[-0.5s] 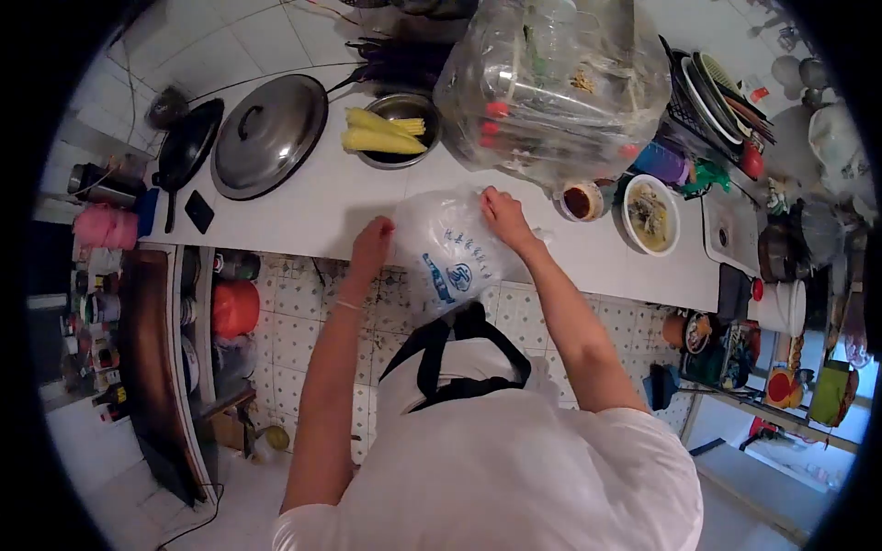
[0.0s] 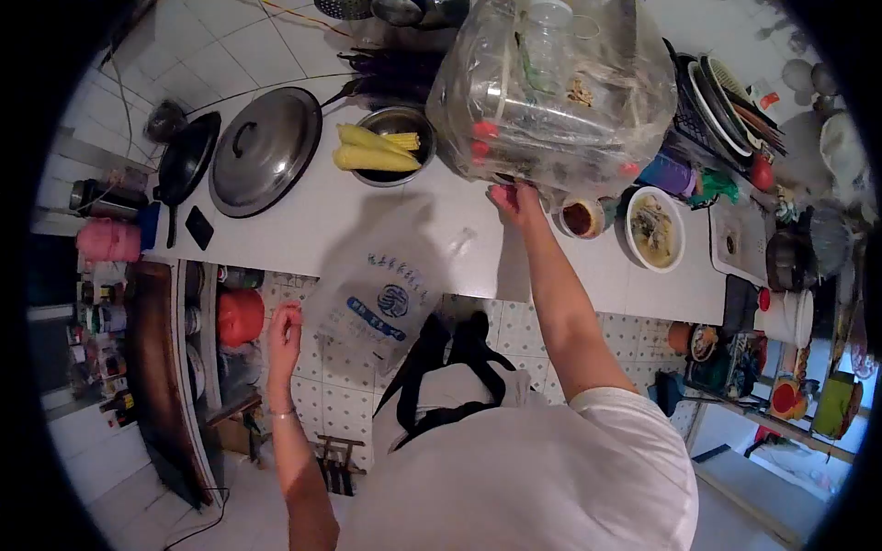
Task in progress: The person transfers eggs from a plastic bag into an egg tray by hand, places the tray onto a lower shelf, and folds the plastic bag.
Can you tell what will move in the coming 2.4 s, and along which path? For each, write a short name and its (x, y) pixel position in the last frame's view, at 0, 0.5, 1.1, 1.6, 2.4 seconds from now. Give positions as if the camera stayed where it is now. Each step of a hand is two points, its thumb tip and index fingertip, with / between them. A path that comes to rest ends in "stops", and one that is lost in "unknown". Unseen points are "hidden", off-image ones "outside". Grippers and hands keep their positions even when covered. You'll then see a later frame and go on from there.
clear plastic bag with blue print: (375, 296) (329, 348) (329, 372) (460, 281) (459, 256)
small bowl of yellow food pieces: hidden (449, 221) (331, 227) stops
left hand: (298, 317)/(296, 317) (259, 407)/(259, 409) (252, 368)/(251, 367) (393, 210)/(393, 206) (381, 249)/(361, 237)
right hand: (511, 173)/(504, 176) (458, 241)/(459, 224) (403, 248)/(392, 256) (532, 335)/(525, 324) (551, 282)/(547, 277)

